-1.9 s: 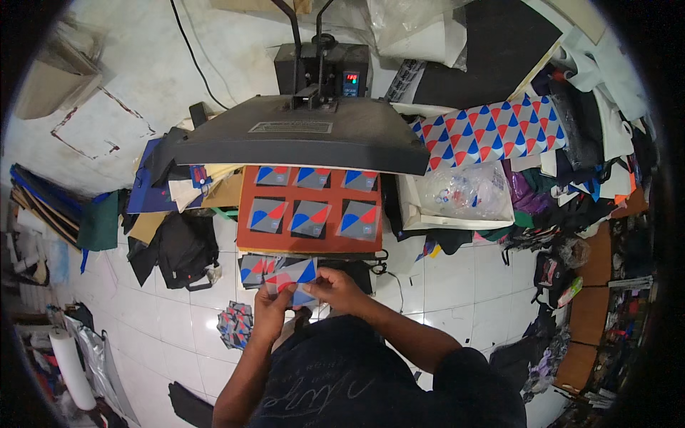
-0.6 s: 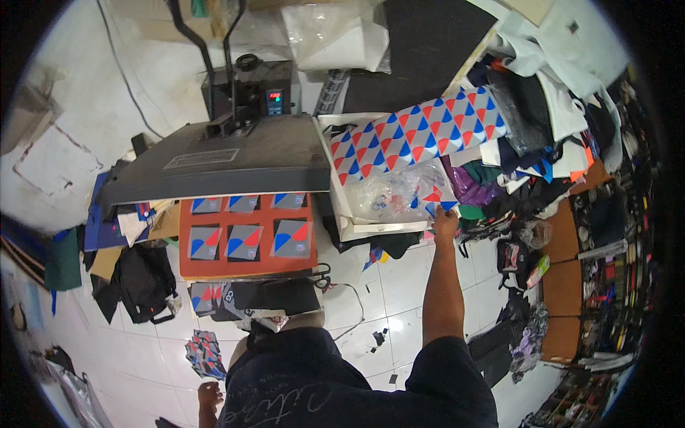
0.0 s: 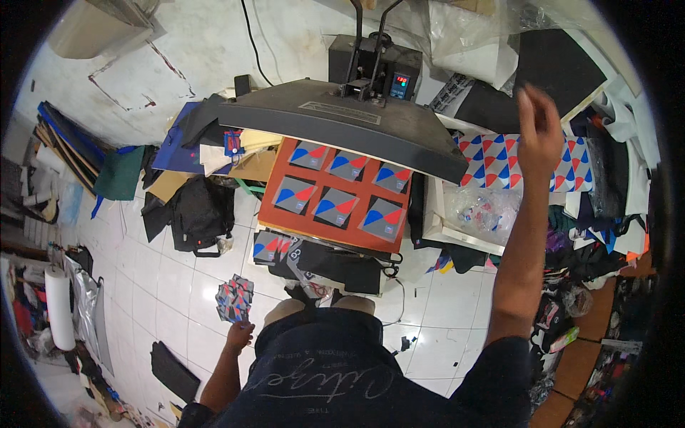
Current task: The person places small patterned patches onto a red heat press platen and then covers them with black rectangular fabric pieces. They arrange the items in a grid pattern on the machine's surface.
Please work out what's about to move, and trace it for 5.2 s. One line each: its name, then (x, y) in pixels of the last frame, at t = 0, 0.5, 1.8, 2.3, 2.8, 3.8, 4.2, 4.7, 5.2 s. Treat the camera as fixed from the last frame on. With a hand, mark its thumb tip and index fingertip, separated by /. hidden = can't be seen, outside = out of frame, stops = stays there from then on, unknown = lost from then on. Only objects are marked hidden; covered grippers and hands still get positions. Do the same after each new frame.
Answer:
heat press lid with lever handle: (345, 118) (345, 118) (320, 164) (347, 173) (353, 175) (334, 175) stops
left hand: (253, 325)/(250, 325) (271, 334)/(270, 334) (366, 201)/(363, 178) (347, 207)/(349, 190) (332, 194)/(334, 182) (293, 294)/(285, 283) (290, 344)/(290, 335) (293, 335)/(292, 340) (298, 342)/(294, 328)
right hand: (524, 100)/(527, 92) outside (325, 243)/(336, 228) (304, 232)/(313, 215) (295, 222)/(305, 204) (292, 235)/(312, 208) stops

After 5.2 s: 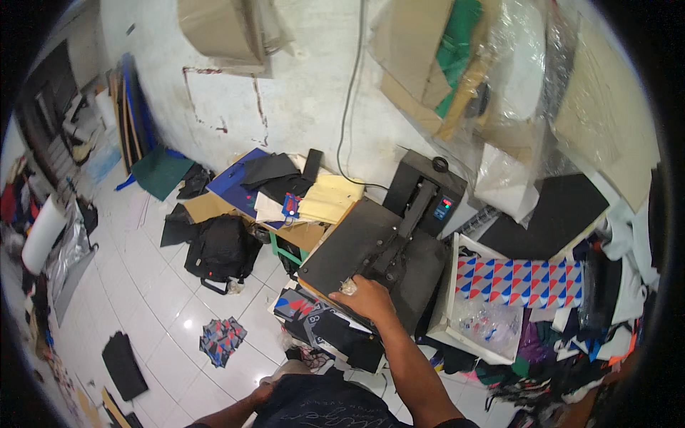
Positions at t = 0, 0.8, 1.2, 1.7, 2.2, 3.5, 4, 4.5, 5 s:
left hand: (282, 394)/(282, 383) (270, 391)/(273, 378) (275, 396)/(279, 383) (281, 397)/(276, 390) (280, 400)/(279, 384) (272, 332)/(269, 331) (290, 270)/(298, 280) (295, 273)/(308, 282) (300, 277)/(316, 279)
right hand: (335, 296)/(356, 285) (332, 298)/(349, 287) (334, 296)/(351, 286) (337, 298)/(354, 287) (335, 299)/(353, 287) (348, 302)/(358, 289) (350, 303)/(363, 294) stops

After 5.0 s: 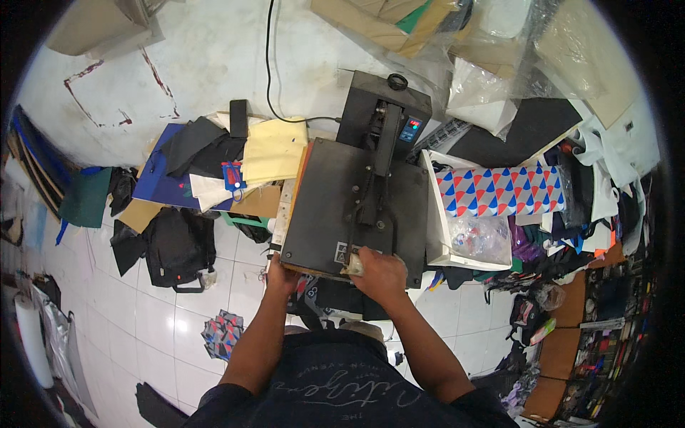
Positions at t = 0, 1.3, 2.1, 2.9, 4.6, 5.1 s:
heat press lid with lever handle: (358, 210) (330, 213) (373, 205) (396, 155) (391, 176) (391, 176)
patterned patch on black square: hidden hidden hidden (410, 219) (410, 219) (408, 235)
left hand: (275, 252)/(292, 246) (282, 252)/(293, 247) (259, 304)/(262, 305) (273, 353)/(274, 352) (306, 249)/(283, 239) (302, 242)/(293, 242)
right hand: (355, 274)/(366, 260) (378, 275)/(381, 260) (462, 99)/(467, 79) (473, 16)/outside (413, 202)/(417, 193) (428, 201)/(429, 200)

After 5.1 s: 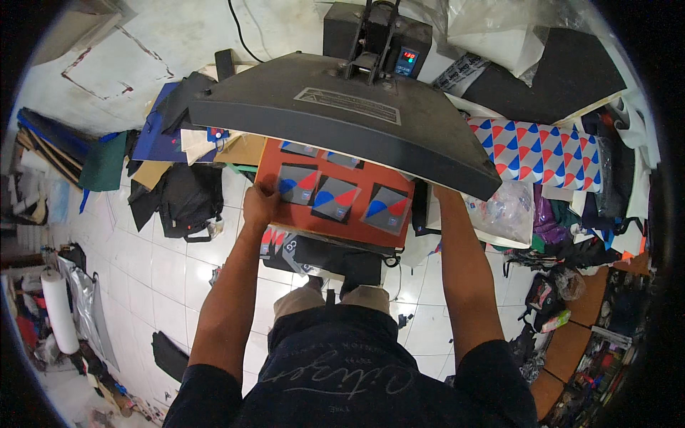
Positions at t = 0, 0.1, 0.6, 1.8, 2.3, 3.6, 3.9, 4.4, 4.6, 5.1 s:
patterned patch on black square: (296, 184) (297, 185) (287, 179) (293, 158) (345, 192) (334, 163) hidden hidden hidden (309, 194)
patterned patch on black square: (334, 198) (334, 198) (334, 198) (334, 198) (343, 213) hidden hidden hidden hidden hidden
patterned patch on black square: (386, 209) (386, 209) (386, 209) (384, 210) (386, 209) (376, 207) (376, 204) (372, 205) (376, 206) hidden
patterned patch on black square: (393, 190) (393, 194) (392, 209) (391, 210) (389, 210) (380, 211) (380, 210) (376, 210) (378, 210) (342, 229)
left hand: (277, 193)/(269, 193) (279, 193)/(273, 192) (279, 175)/(279, 171) (299, 146)/(301, 131) (338, 206)/(330, 185) (351, 135)/(351, 118) (348, 134)/(348, 117) (354, 135)/(353, 118) (355, 135)/(353, 118) (320, 201)/(326, 195)
right hand: (432, 150)/(435, 150) (432, 163)/(431, 164) (395, 215)/(418, 215) (399, 214)/(416, 215) (390, 210)/(413, 218) (385, 212)/(411, 218) (383, 215)/(410, 217) (379, 211)/(394, 205) (384, 212)/(388, 206) (380, 229)/(375, 218)

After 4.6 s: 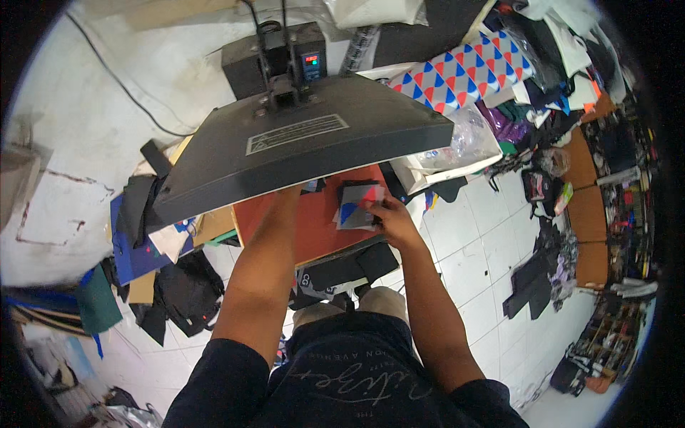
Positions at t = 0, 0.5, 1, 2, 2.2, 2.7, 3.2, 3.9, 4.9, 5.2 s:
patterned patch on black square: (361, 207) (352, 232) (340, 329) hidden hidden hidden hidden hidden hidden hidden
left hand: (301, 155)/(292, 141) (309, 229)/(309, 220) (335, 335)/(325, 324) (351, 386)/(346, 385) (307, 383)/(308, 382) (285, 351)/(283, 349) (322, 354)/(315, 350) (321, 278)/(303, 278) (324, 275)/(311, 270) (311, 287)/(304, 280)
right hand: (365, 205)/(365, 197) (373, 221)/(363, 214) (349, 318)/(342, 309) (407, 309)/(412, 302) (421, 305)/(428, 299) (420, 296)/(423, 295) (425, 222)/(428, 222) (391, 277)/(393, 273) (374, 304)/(380, 299) (362, 297)/(367, 291)

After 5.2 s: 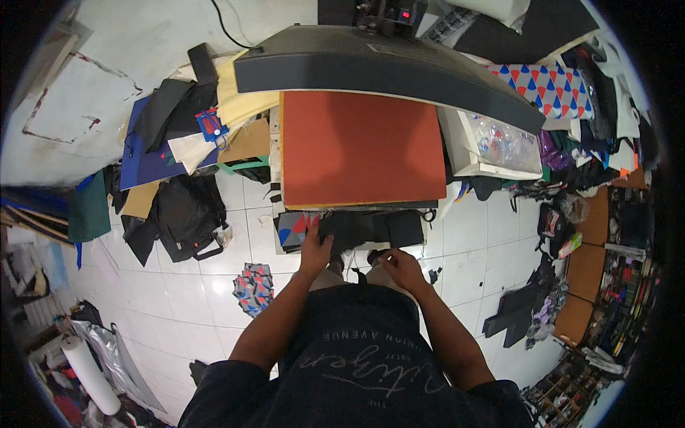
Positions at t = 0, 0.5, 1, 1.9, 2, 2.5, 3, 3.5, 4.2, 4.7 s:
stack of black fabric squares: (336, 232) (325, 248) (283, 217) (253, 239) (252, 238) (255, 236) (269, 223) (257, 232) (268, 236) (270, 239)
black fabric square: hidden (328, 243) (307, 200) (322, 169) stops
black fabric square: hidden hidden hidden hidden hidden hidden (290, 224) (372, 172) (369, 167) (370, 166)
left hand: (331, 236)/(326, 227) (312, 244)/(314, 233) (283, 215)/(286, 207) (248, 240)/(249, 234) (248, 240)/(248, 234) (251, 237)/(251, 230) (275, 224)/(274, 215) (253, 230)/(253, 224) (263, 235)/(263, 228) (267, 237)/(266, 230)
right hand: (381, 261)/(387, 257) (336, 242)/(342, 235) (323, 196)/(330, 194) (336, 174)/(347, 165) (336, 175)/(347, 165) (336, 176)/(347, 160) (301, 225)/(312, 224) (384, 172)/(389, 172) (385, 169)/(391, 165) (385, 168)/(392, 163)

